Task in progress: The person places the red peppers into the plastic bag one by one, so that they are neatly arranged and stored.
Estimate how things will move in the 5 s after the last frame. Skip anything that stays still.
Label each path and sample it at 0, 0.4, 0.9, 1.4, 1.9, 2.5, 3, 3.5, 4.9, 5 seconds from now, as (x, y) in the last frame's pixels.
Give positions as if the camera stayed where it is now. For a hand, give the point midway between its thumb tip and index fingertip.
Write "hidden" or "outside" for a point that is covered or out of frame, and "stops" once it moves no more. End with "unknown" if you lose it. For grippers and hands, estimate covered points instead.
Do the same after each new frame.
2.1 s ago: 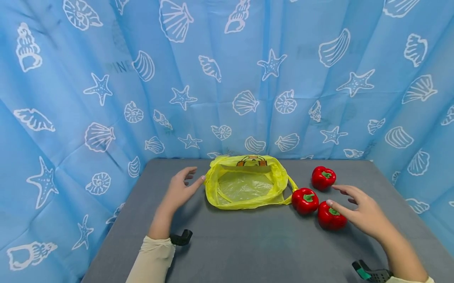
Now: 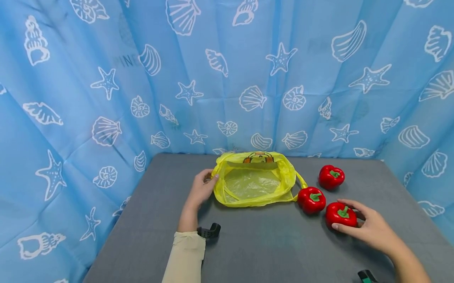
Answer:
red bell pepper: (341, 217) (345, 213) (342, 206) (321, 195) (292, 185) (259, 183) (241, 183) (235, 184) stops
right hand: (340, 211) (345, 207) (342, 200) (323, 190) (294, 183) (259, 181) (241, 181) (235, 182) (248, 177) (250, 176)

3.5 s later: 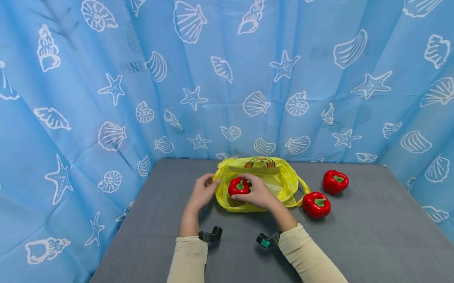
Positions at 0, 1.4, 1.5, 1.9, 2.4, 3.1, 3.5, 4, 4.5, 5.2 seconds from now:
right hand: (239, 187) (252, 181) (254, 181) (274, 187) (300, 193) (326, 199) (327, 204) (327, 204) (323, 203) (315, 202)

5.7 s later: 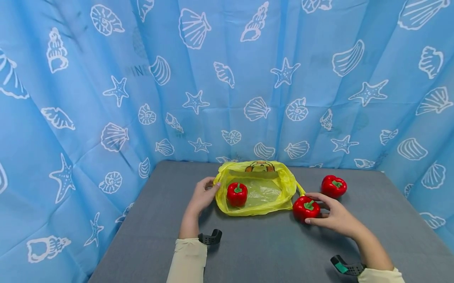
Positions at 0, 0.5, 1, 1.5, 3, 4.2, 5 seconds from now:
red bell pepper: (306, 209) (304, 209) (300, 207) (291, 201) (259, 191) (259, 194) (260, 195)
right hand: (310, 207) (308, 207) (305, 205) (297, 199) (263, 190) (263, 193) (269, 189)

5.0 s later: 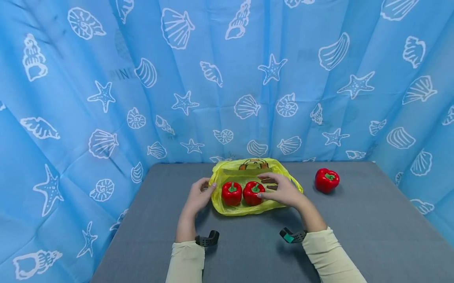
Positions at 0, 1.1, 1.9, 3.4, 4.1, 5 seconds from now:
right hand: (262, 186) (292, 169) (315, 164) (328, 169) (330, 171) (333, 174)

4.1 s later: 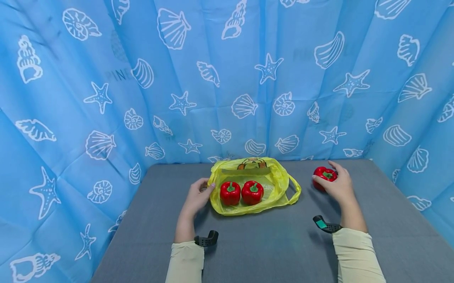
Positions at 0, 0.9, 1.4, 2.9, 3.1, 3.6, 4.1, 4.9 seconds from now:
red bell pepper: (324, 178) (326, 177) (326, 177) (318, 174) (317, 173) (311, 169) (303, 167) (294, 168)
right hand: (328, 169) (331, 172) (331, 174) (323, 168) (322, 167) (315, 163) (307, 162) (297, 162)

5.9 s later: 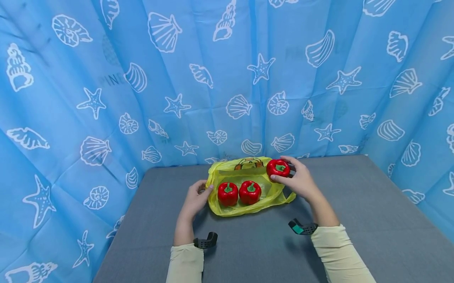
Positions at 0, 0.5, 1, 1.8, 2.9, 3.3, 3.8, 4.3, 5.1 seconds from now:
red bell pepper: (278, 171) (272, 173) (268, 177) (268, 180) (268, 184) stops
right hand: (281, 166) (275, 170) (271, 173) (270, 177) (270, 180) (270, 180) (272, 180) (270, 180) (272, 175)

